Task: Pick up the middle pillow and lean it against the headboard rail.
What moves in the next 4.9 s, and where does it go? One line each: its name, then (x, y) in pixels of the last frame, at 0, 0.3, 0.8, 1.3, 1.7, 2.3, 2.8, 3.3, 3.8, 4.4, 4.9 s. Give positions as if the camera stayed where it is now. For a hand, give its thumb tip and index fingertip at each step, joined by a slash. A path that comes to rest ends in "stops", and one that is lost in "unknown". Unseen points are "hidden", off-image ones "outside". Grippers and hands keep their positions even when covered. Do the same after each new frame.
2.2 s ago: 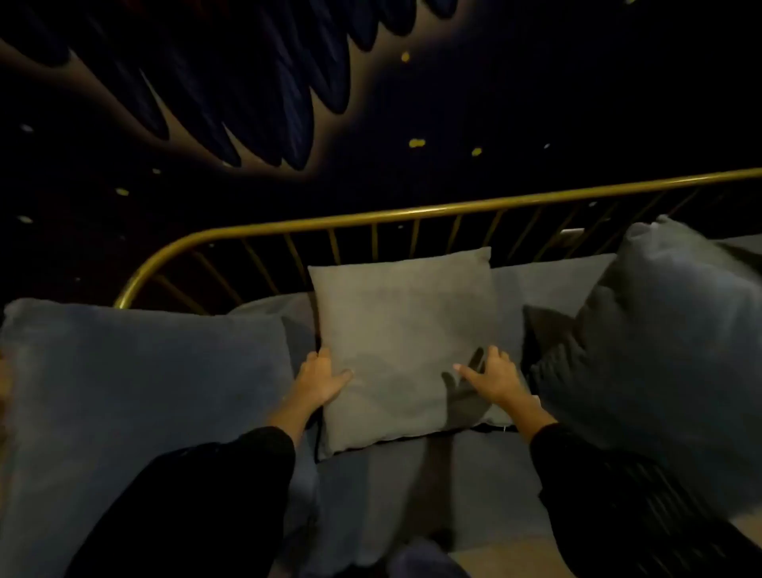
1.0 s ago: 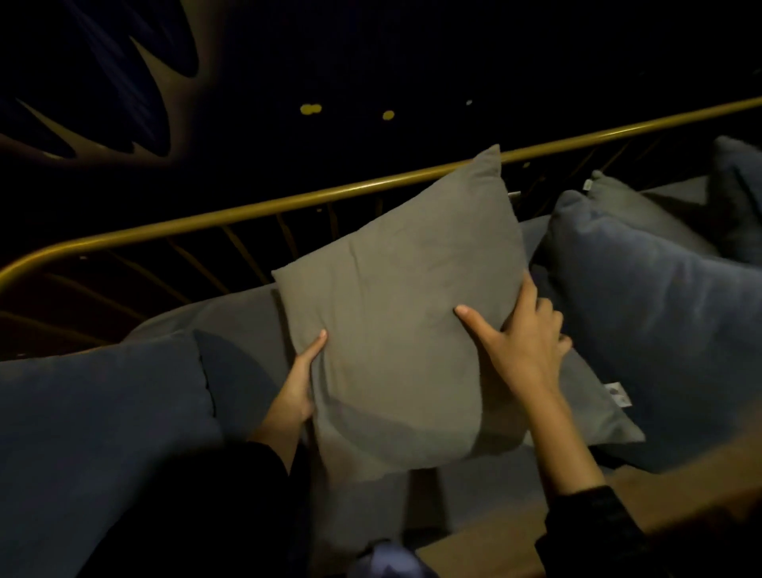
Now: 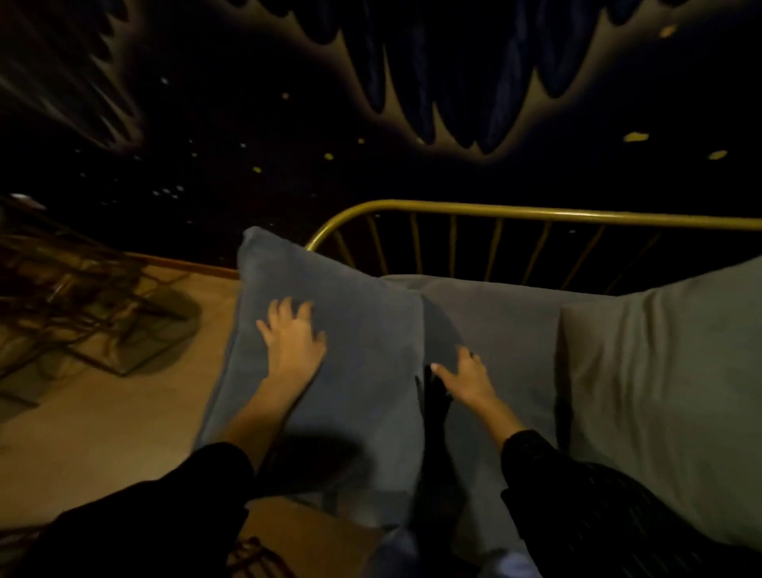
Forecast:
light grey pillow: (679, 393) (679, 393) (679, 393) (679, 393) (679, 393) (679, 393) (679, 393) (679, 393) (729, 419) (708, 387) (592, 184)
blue velvet pillow: (327, 375) (324, 359) (328, 353) (419, 388) (423, 401) (419, 394) (421, 405) (429, 372) stops
left hand: (321, 331)/(309, 303) (315, 335)/(293, 293) (317, 321)/(258, 287) (394, 322)/(347, 294) (391, 391)/(365, 373) (378, 368)/(342, 344) (383, 380)/(343, 360) (555, 377)/(544, 367) (605, 345)/(594, 369) (605, 330)/(602, 344) (476, 191)/(461, 188)
right hand: (432, 367)/(458, 352) (392, 352)/(408, 365) (409, 329)/(408, 352) (515, 392)/(520, 416) (488, 404)/(507, 420) (479, 393)/(520, 391) (486, 399)/(525, 400) (733, 335)/outside outside outside (737, 165)/outside

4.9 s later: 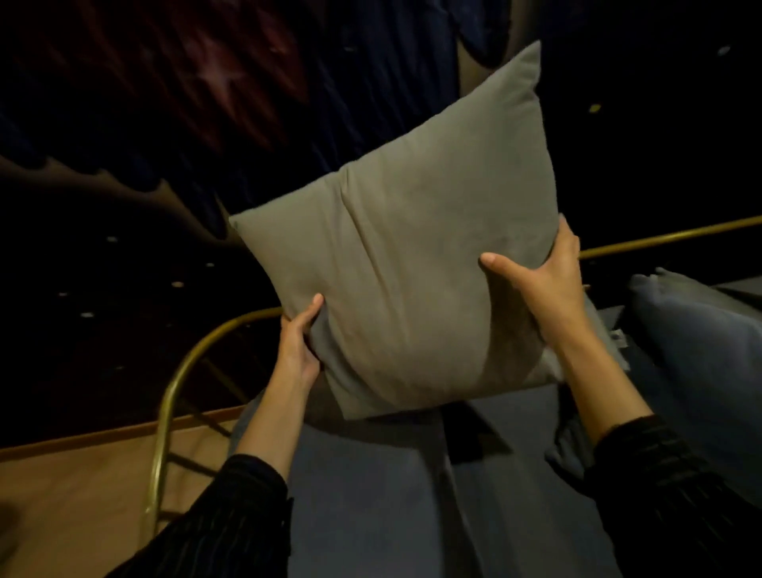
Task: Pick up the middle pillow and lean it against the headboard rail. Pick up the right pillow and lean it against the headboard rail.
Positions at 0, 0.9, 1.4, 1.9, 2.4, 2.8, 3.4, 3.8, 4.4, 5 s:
light grey pillow: (417, 262) (338, 338) (328, 352) stops
blue velvet pillow: (697, 369) (697, 369) (697, 369) (697, 369) outside (756, 397) (601, 328) (543, 317) (568, 279) (564, 303)
left hand: (326, 297)/(314, 294) (253, 343)/(219, 360) (355, 402)/(340, 395) (627, 375)/(600, 363) (670, 362)/(621, 344) (665, 355)/(620, 346) (552, 289)/(502, 291) (503, 284)/(467, 285) (544, 267)/(502, 271) (543, 275)/(497, 288)
right hand: (481, 254)/(551, 212) (371, 352)/(405, 324) (418, 385)/(424, 382) outside outside outside (705, 300)/(703, 296) (649, 281)/(648, 280) (682, 235)/(684, 233) (668, 267)/(669, 273)

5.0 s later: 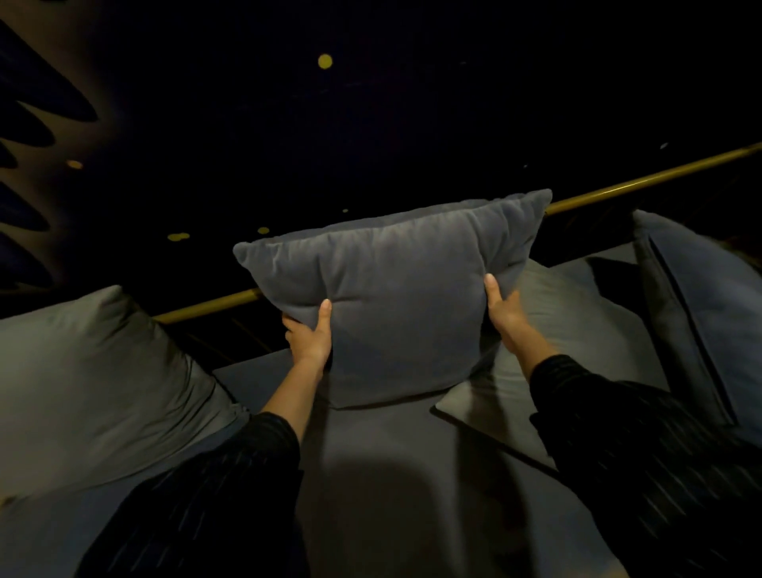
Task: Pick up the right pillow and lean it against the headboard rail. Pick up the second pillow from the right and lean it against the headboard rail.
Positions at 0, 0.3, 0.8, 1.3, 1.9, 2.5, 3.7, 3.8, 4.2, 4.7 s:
blue velvet pillow: (405, 304) (377, 296) stops
light grey pillow: (571, 346) (571, 346) (571, 346) (571, 346) (571, 346) (571, 346) (595, 381) (602, 386) (617, 422) (612, 434)
blue-grey velvet pillow: (705, 316) (705, 316) (705, 316) (740, 337) outside (735, 354) (735, 379) stops
left hand: (326, 299)/(284, 312) (367, 368)/(313, 364) (535, 387)/(529, 367) outside/(684, 330) outside/(739, 362) (752, 379)/(698, 353) (594, 338)/(522, 309) (597, 340)/(527, 311) (591, 351)/(523, 341) (575, 389)/(515, 375)
right hand: (486, 276)/(498, 276) (496, 380)/(505, 374) (700, 429)/(707, 432) outside outside outside (679, 417)/(666, 452) (684, 418)/(680, 449) (734, 420)/(752, 449) (722, 450)/(731, 465)

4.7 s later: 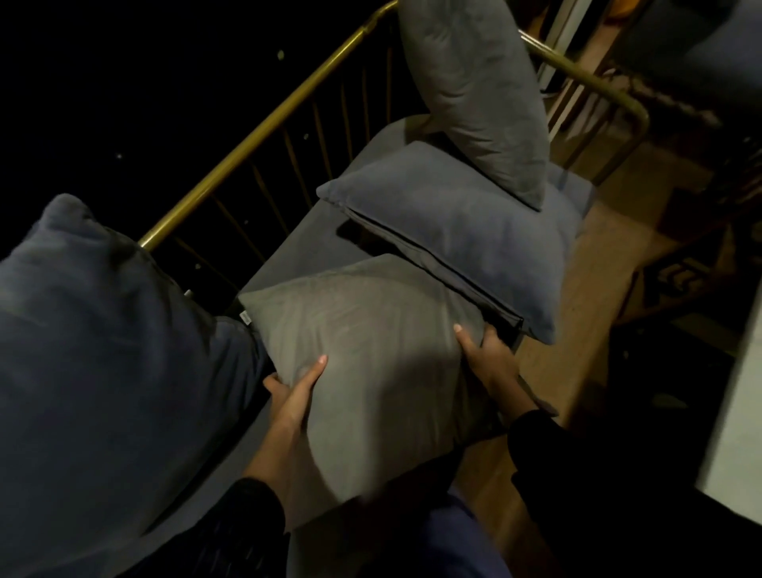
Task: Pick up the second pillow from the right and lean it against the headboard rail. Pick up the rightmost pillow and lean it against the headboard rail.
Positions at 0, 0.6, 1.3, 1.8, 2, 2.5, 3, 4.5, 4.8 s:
light grey pillow: (375, 375) (420, 524) outside (284, 563) (281, 559) (392, 551) stops
light grey pillow: (479, 89) (479, 89) (479, 89) (479, 89) (479, 89) (479, 89) (479, 89) (335, 196) (201, 381)
left hand: (326, 357)/(286, 371) (314, 537)/(247, 500) outside outside outside (305, 552)/(287, 529) (442, 194)/(401, 193) (350, 248)/(285, 262) (191, 538)/(71, 576)
right hand: (457, 325)/(479, 324) (516, 423)/(543, 418) (342, 507)/(369, 470) (327, 474)/(354, 444) (316, 481)/(345, 436) (343, 493)/(346, 454) (521, 121)/(524, 122) (442, 42)/(427, 28) (339, 272)/(320, 214)

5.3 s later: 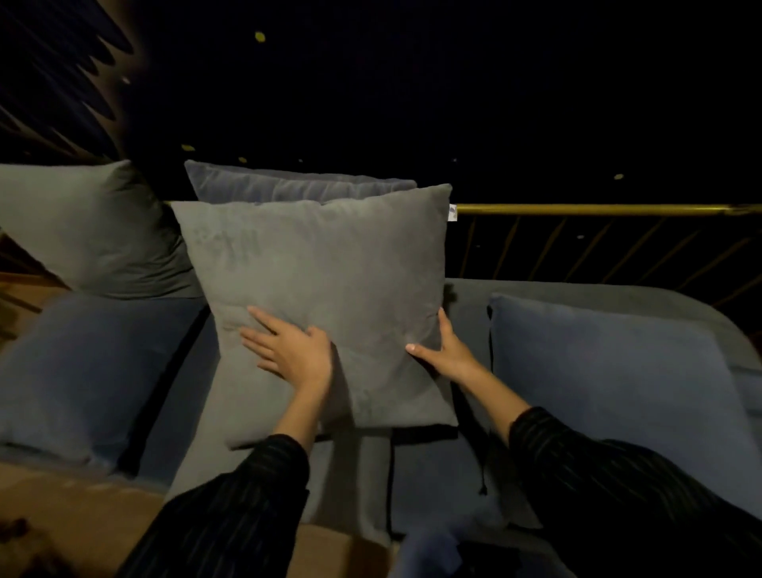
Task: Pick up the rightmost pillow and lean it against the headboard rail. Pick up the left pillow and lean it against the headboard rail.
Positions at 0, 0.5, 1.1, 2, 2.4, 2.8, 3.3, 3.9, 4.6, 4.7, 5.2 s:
blue-grey velvet pillow: (619, 387) (619, 387) (634, 410) (643, 238) (634, 236) (628, 245) (620, 241) stops
light grey pillow: (333, 310) (305, 312) (305, 312) (305, 312) (305, 312) (305, 312) (305, 312) (346, 316) (544, 432) (573, 465) (568, 455)
left hand: (313, 328)/(249, 308) (522, 369)/(508, 338) (565, 360)/(515, 364) (574, 240)/(523, 237) (569, 227)/(512, 233) (569, 258)/(531, 252) (385, 294)/(364, 270) (281, 303)/(208, 284) (545, 382)/(461, 346) (580, 407)/(498, 371) (580, 404)/(518, 379)
right hand: (403, 344)/(441, 308) (565, 358)/(564, 341) (708, 395)/(716, 402) (726, 247)/(749, 236) (723, 242)/(742, 238) (703, 278)/(735, 281) (449, 314)/(465, 297) (405, 294)/(432, 281) (694, 410)/(688, 402) (734, 434)/(718, 430) (705, 406)/(708, 404)

